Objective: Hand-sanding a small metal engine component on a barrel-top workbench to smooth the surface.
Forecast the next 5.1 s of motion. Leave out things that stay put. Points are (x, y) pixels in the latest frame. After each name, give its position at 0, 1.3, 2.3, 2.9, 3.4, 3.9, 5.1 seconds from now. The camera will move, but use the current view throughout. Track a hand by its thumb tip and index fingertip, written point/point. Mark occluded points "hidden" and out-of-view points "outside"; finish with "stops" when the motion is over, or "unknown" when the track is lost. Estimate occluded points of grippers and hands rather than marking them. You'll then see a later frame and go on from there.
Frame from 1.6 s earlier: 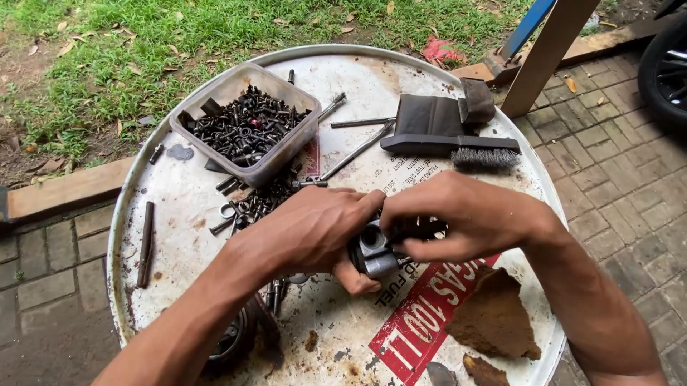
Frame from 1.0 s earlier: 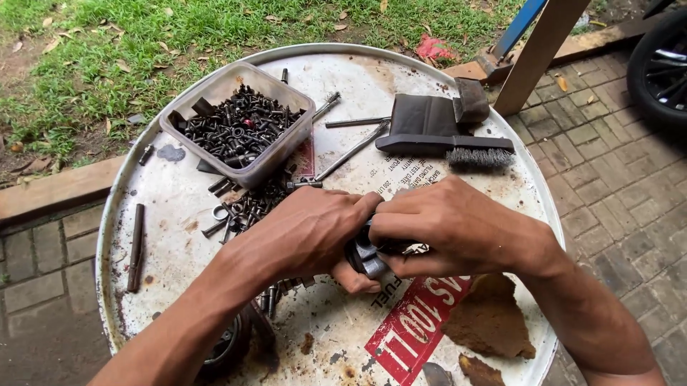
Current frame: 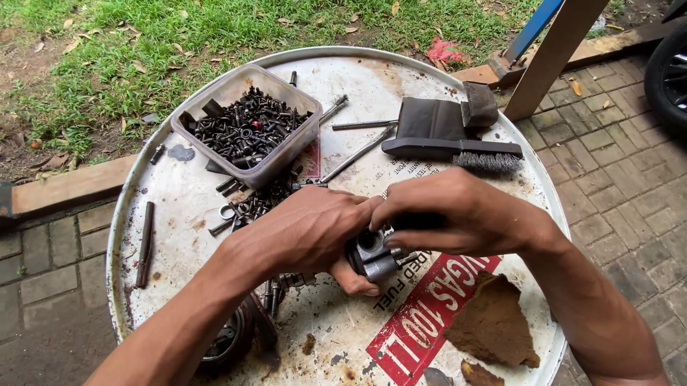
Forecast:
silver metal carburetor body: (375, 254) (363, 255) (365, 251) (366, 252) (361, 253) (367, 254) (367, 252)
small piece of dark sandpaper: (414, 222) (401, 243) (385, 241) (390, 240) (387, 241) (396, 240) (398, 230)
left hand: (357, 245)/(352, 227) (364, 297)/(349, 228) (363, 288)/(357, 219) (363, 289)/(363, 221) (359, 280)/(366, 221) (366, 289)/(366, 220) (356, 290)/(358, 230)
right hand: (391, 245)/(371, 225) (381, 259)/(371, 245) (384, 255)/(387, 237) (388, 257)/(385, 240) (377, 255)/(383, 246) (396, 258)/(388, 246) (390, 254)/(372, 243)

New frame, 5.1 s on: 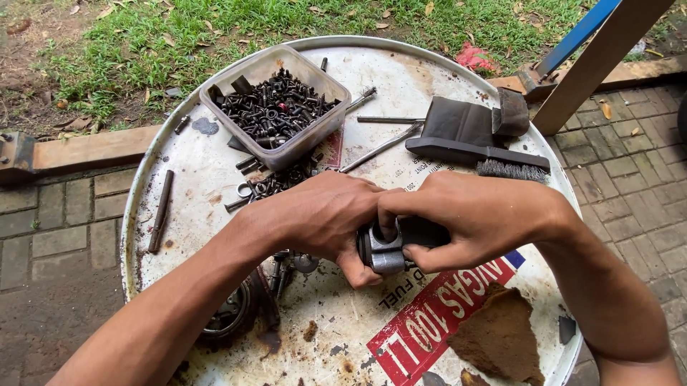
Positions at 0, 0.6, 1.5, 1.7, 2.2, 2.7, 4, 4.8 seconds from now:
small piece of dark sandpaper: (421, 232) (418, 239) (409, 244) (409, 247) (422, 240) (409, 247) (411, 248) (419, 247)
left hand: (369, 286)/(376, 226) (375, 289)/(385, 218) (372, 278)/(384, 220) (375, 284)/(385, 218) (382, 298)/(389, 221) (378, 296)/(394, 216) (378, 292)/(377, 228) (373, 290)/(376, 225)
right hand: (410, 255)/(392, 241) (409, 249)/(401, 236) (400, 256)/(413, 243) (400, 260)/(407, 243) (413, 254)/(414, 242) (393, 259)/(407, 250) (389, 264)/(398, 249) (401, 267)/(393, 247)

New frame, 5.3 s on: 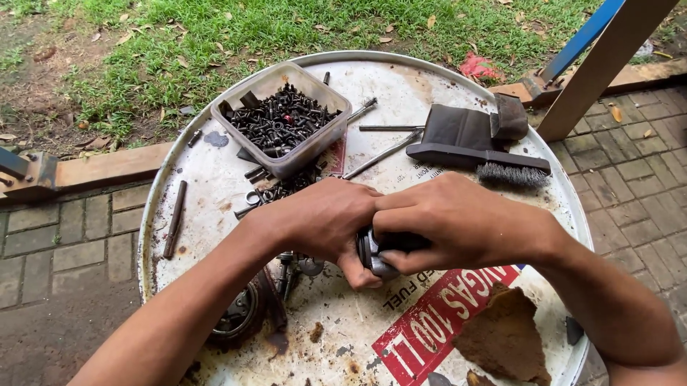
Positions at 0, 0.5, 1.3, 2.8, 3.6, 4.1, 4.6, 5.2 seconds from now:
small piece of dark sandpaper: (405, 241) (413, 244) (406, 242) (411, 239) (421, 239) (441, 192) (409, 244) (411, 246)
left hand: (376, 289)/(366, 233) (373, 300)/(375, 231) (369, 300)/(367, 234) (372, 299)/(376, 232) (378, 294)/(384, 229) (372, 301)/(389, 219) (376, 300)/(385, 225) (377, 301)/(381, 226)
right hand: (389, 252)/(397, 242) (405, 256)/(398, 246) (394, 252)/(397, 243) (388, 261)/(399, 251) (401, 264)/(392, 258) (420, 210)/(416, 205) (407, 260)/(406, 241) (411, 258)/(406, 250)

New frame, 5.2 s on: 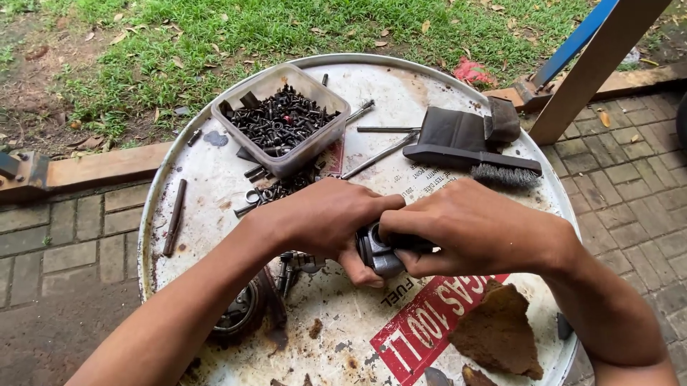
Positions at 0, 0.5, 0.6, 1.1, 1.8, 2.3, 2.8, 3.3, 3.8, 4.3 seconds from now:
small piece of dark sandpaper: (409, 242) (405, 249) (398, 257) (403, 249) (410, 232) (408, 245) (402, 249) (414, 243) (401, 248) (415, 242)
left hand: (376, 296)/(380, 224) (373, 297)/(381, 224) (372, 298)/(383, 219) (371, 299)/(385, 222) (368, 295)/(398, 227) (375, 298)/(381, 227) (375, 294)/(385, 226) (375, 292)/(380, 228) (371, 299)/(388, 226) (374, 293)/(381, 227)
right hand: (409, 254)/(405, 246) (393, 261)/(395, 248) (386, 262)/(402, 251) (394, 264)/(394, 245) (409, 240)/(383, 222) (401, 252)/(401, 239) (394, 254)/(399, 245) (400, 259)/(395, 247) (390, 256)/(397, 251) (402, 257)/(390, 249)

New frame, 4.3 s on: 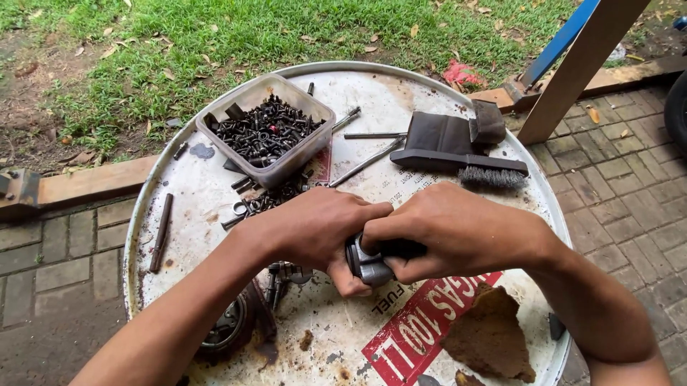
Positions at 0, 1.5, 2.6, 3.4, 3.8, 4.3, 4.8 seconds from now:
small piece of dark sandpaper: (401, 249) (397, 247) (425, 222) (395, 255) (393, 257) (384, 261) (394, 249)
left hand: (364, 301)/(369, 234) (368, 308)/(379, 236) (359, 311)/(381, 223) (365, 300)/(367, 234) (361, 303)/(368, 232) (365, 313)/(373, 234) (361, 301)/(374, 239)
right hand: (389, 264)/(377, 256) (386, 267)/(381, 261) (415, 233)/(382, 226) (392, 260)/(397, 251) (381, 265)/(396, 250) (374, 268)/(387, 255) (395, 266)/(380, 253)

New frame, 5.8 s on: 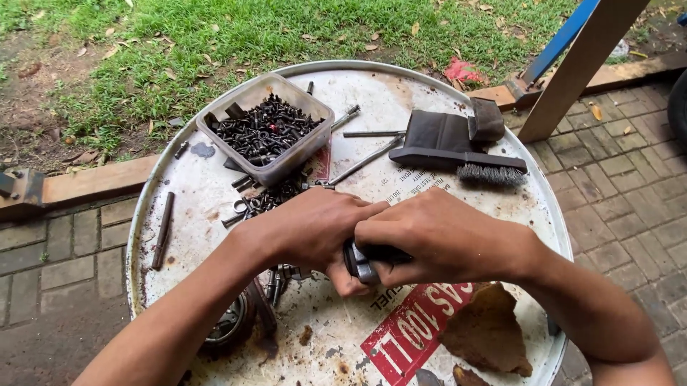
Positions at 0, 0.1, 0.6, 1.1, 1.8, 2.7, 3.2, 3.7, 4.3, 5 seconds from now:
small piece of dark sandpaper: (385, 254) (395, 249) (393, 247) (384, 255) (397, 245) (389, 253) (385, 250) (393, 243) (388, 252) (401, 237)
left hand: (364, 305)/(376, 227) (366, 307)/(373, 230) (362, 302)/(368, 232) (362, 299)/(369, 232) (362, 307)/(369, 231) (364, 303)/(368, 235) (361, 298)/(375, 231) (358, 303)/(374, 230) (362, 302)/(370, 234) (364, 300)/(364, 237)
right hand: (382, 265)/(377, 253) (384, 274)/(383, 252) (386, 264)/(379, 252) (379, 263)/(380, 254) (392, 263)/(376, 248) (378, 266)/(375, 257) (382, 261)/(379, 259) (392, 258)/(384, 255) (383, 259)/(380, 259) (396, 255)/(376, 248)

